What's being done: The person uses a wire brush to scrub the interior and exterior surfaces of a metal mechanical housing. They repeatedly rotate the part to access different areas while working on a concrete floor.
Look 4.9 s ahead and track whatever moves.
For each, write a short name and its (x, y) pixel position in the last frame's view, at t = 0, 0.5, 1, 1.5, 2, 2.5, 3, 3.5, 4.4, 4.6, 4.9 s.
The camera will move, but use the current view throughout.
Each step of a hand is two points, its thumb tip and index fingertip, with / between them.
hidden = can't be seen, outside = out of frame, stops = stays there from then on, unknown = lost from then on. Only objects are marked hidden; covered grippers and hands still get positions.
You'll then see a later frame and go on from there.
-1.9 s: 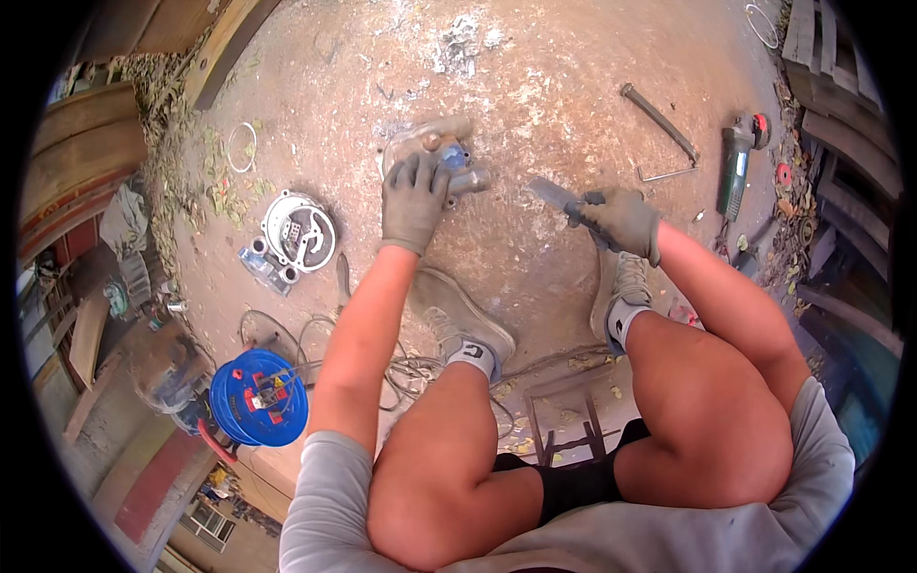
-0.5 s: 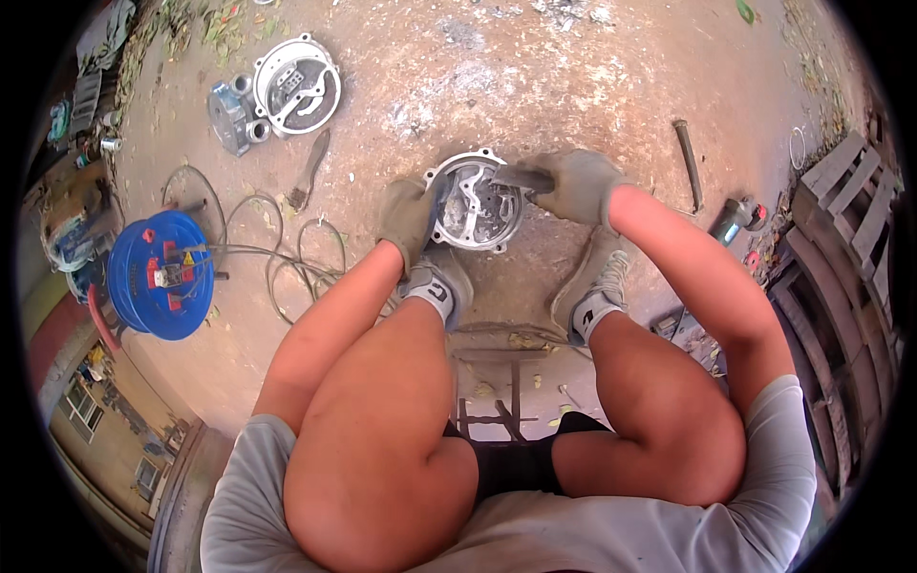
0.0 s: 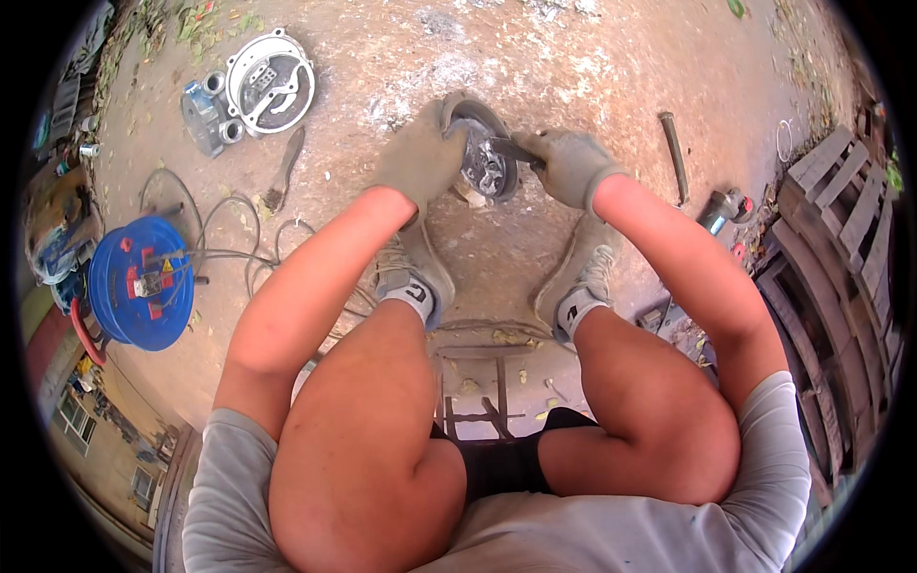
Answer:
round metal pump housing: (477, 149) (509, 155) (503, 147) (497, 145) stops
left hand: (462, 124)/(442, 110) (511, 128)/(486, 103) (499, 110)/(478, 91) (493, 105)/(478, 83) (490, 93)/(472, 81) (487, 88)/(470, 76) (488, 90)/(472, 80) (494, 101)/(480, 85) (489, 96)/(473, 85) stops
right hand: (545, 167)/(520, 139) (551, 182)/(534, 157) (548, 177)/(539, 174) (542, 154)/(543, 161) (546, 149)/(545, 153) (538, 146)/(538, 145) (536, 151)/(541, 154) (542, 142)/(544, 149) (534, 153)/(537, 152) (538, 155)/(542, 160) (539, 157)/(544, 162)

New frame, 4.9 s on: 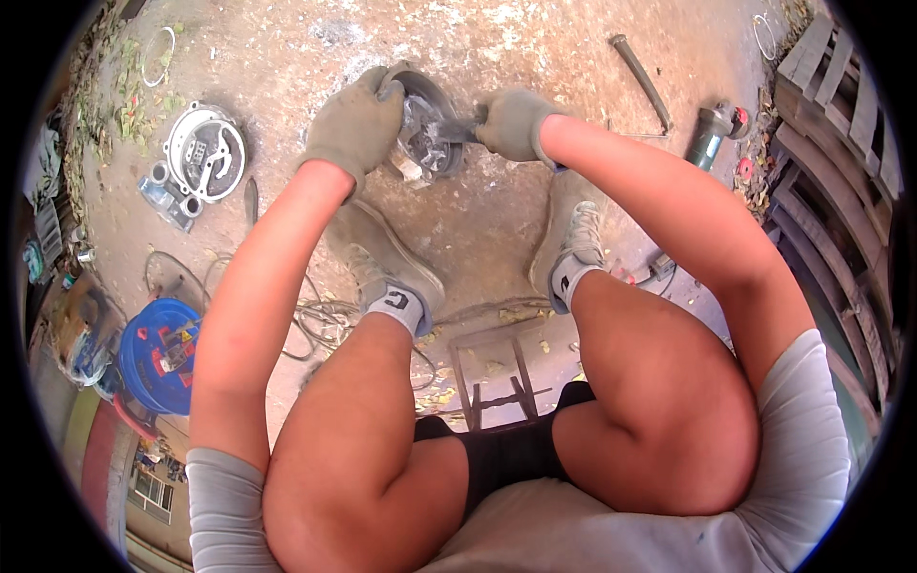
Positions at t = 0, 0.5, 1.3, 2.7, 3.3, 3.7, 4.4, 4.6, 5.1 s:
round metal pump housing: (423, 129) (428, 130) (430, 126) (413, 134) (414, 129) (401, 134) (391, 127) (406, 135) (399, 132)
flat metal scraper blade with dark handle: (461, 130) (462, 132) (467, 127) (434, 127) (437, 125) (407, 143) (386, 146) (408, 149) (395, 141)
left hand: (396, 83)/(385, 77) (395, 84)/(386, 76) (400, 85)/(389, 80) (383, 91)/(374, 76) (381, 90)/(371, 76) (377, 94)/(368, 79) stops
right hand: (482, 130)/(493, 132) (478, 130)/(484, 129) (479, 128)/(488, 121) (463, 110)/(458, 109) (460, 111)/(454, 106) (466, 141)/(466, 128) (446, 154)/(440, 148) (460, 148)/(458, 144) (448, 152)/(446, 148)

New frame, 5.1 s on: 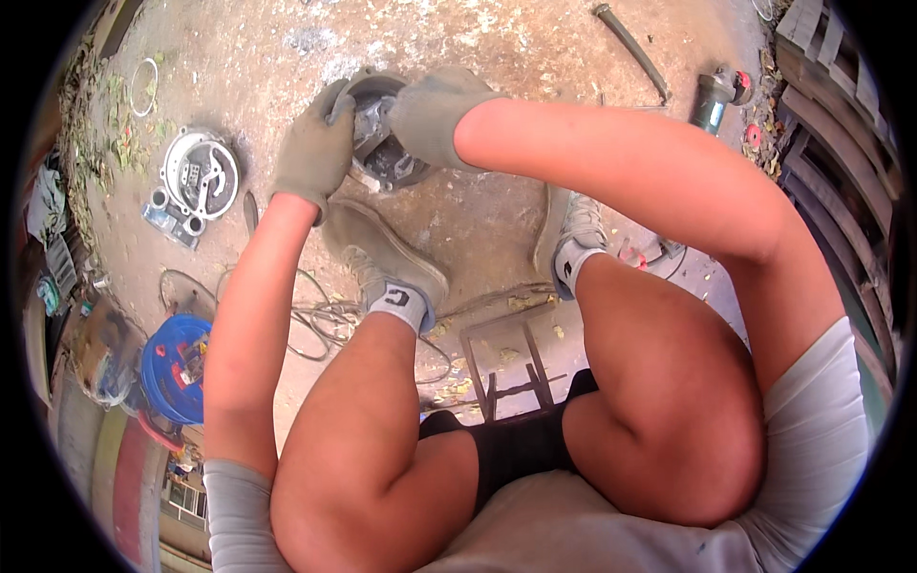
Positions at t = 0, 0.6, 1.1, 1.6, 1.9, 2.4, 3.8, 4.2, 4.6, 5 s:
round metal pump housing: (378, 132) (378, 135) (393, 128) (404, 138) (406, 142) (406, 158) (414, 158) (411, 153) (411, 151) (407, 144)
flat metal scraper blade with dark handle: (374, 142) (378, 142) (416, 136) (422, 154) (426, 146) (436, 170) (428, 194) (432, 188) (440, 181) (415, 185)
left hand: (347, 99)/(343, 86) (346, 103)/(340, 89) (358, 95)/(345, 84) (381, 115)/(367, 89) (379, 128)/(361, 96) (380, 149)/(355, 114) (393, 155)/(365, 123) (386, 141)/(360, 111) (385, 137)/(352, 112) (379, 137)/(349, 115)
right hand: (428, 146)/(427, 142) (432, 145)/(432, 142) (449, 150)/(455, 146) (457, 161)/(468, 161) (465, 149)/(473, 150) (466, 189)/(472, 186) (470, 204)/(467, 194) (480, 187)/(473, 184) (489, 181)/(475, 176) (466, 194)/(456, 188)

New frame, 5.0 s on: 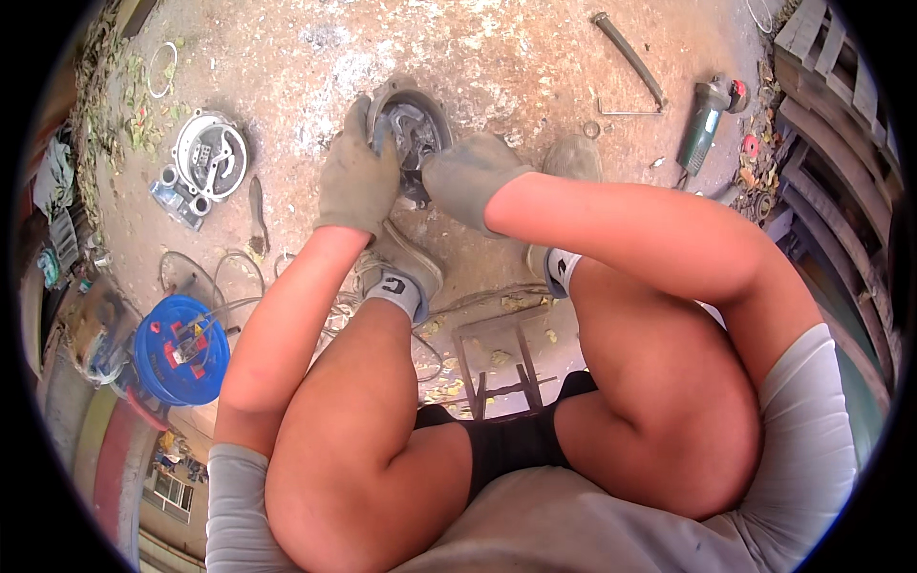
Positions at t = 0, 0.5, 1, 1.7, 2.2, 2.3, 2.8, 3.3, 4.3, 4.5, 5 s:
round metal pump housing: (410, 136) (413, 146) (423, 151) (425, 164) (434, 171) (432, 168) (431, 170) (434, 173) (423, 175) (419, 175) (418, 169)
flat metal scraper blade with dark handle: (415, 176) (461, 168) (451, 178) (462, 185) (449, 218) (443, 214) (452, 203) (460, 199) (456, 198) (461, 185) (458, 185)
left hand: (384, 126)/(358, 105) (388, 142)/(361, 114) (403, 144)/(371, 119) (413, 164)/(371, 137) (430, 180)/(383, 142) (421, 174)/(377, 141) (427, 170)/(377, 141) (425, 181)/(379, 147) (407, 182)/(374, 147) (403, 182)/(369, 149) (400, 176)/(370, 143)
right hand: (464, 187)/(455, 182) (480, 178)/(487, 175) (495, 203)/(490, 197) (491, 218)/(494, 216) (485, 240)/(487, 228) (476, 240)/(479, 235) (493, 226)/(491, 222) (479, 212)/(491, 218) (458, 199)/(478, 204) (473, 183)/(495, 189) (471, 186)/(490, 198)

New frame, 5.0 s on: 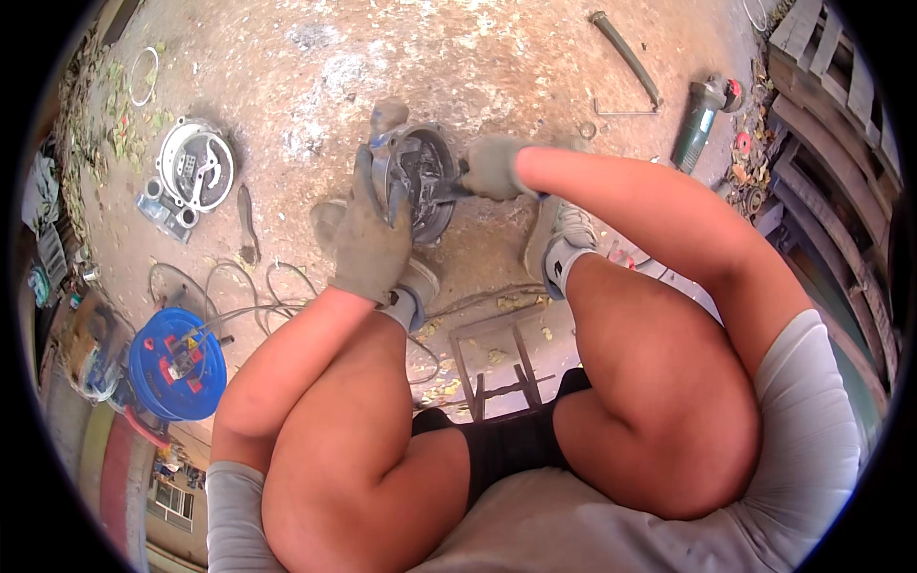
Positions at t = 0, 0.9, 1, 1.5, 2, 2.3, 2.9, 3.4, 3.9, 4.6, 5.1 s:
round metal pump housing: (415, 176) (355, 57) (368, 52) (376, 48) (383, 91) (394, 198) (390, 183) (384, 186) (385, 181) stops
flat metal scraper blade with dark handle: (454, 189) (538, 149) (541, 153) (543, 149) (547, 131) (530, 171) (429, 190) (416, 186) (412, 180) (415, 175) (425, 191)
left hand: (397, 184)/(365, 150) (327, 95)/(334, 47) (318, 80)/(335, 32) (361, 95)/(381, 65) (340, 115)/(334, 92) (363, 212)/(360, 198) (350, 191)/(350, 187) (342, 191)/(348, 189) (342, 184)/(351, 186) (353, 187)/(346, 186) (351, 183)/(354, 184)
right hand: (468, 190)/(487, 202) (547, 149)/(555, 172) (548, 155)/(557, 177) (553, 149)/(561, 166) (545, 161)/(550, 146) (533, 189)/(517, 162) (436, 199)/(447, 191) (434, 181)/(435, 173) (422, 181)/(427, 167) (427, 183)/(432, 166) (438, 187)/(446, 174)

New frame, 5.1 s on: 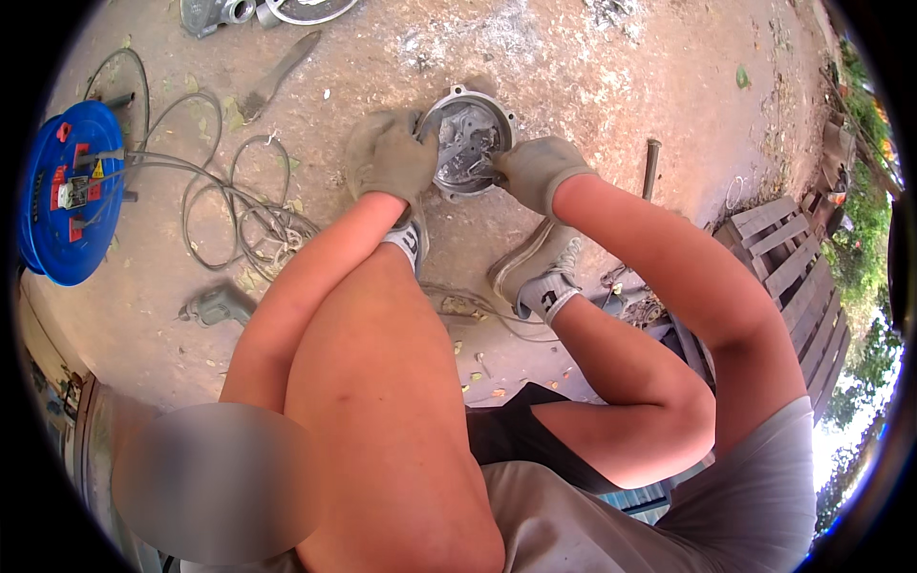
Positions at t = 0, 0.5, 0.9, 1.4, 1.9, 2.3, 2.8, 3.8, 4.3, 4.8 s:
round metal pump housing: (467, 142) (470, 142) (472, 140) (504, 131) (506, 129) (515, 125) (515, 125) (494, 132) (472, 139) (458, 139)
flat metal scraper blade with dark handle: (489, 172) (491, 169) (500, 162) (532, 159) (530, 158) (535, 154) (539, 155) (514, 156) (520, 172) (487, 169)
left hand: (439, 119)/(424, 120) (441, 121)/(418, 112) (445, 117)/(431, 119) (502, 104)/(466, 89) (501, 104)/(465, 93) (513, 95)/(473, 86) (513, 96)/(474, 88) (478, 111)/(453, 95) (433, 113)/(424, 120) (415, 103)/(401, 122)
right hand: (511, 177)/(512, 171) (509, 178)/(509, 167) (525, 166)/(529, 163) (558, 180)/(557, 179) (549, 169)/(540, 177) (565, 181)/(557, 180) (573, 180)/(567, 180) (548, 190)/(546, 191) (539, 175)/(535, 173) (490, 169)/(497, 183)

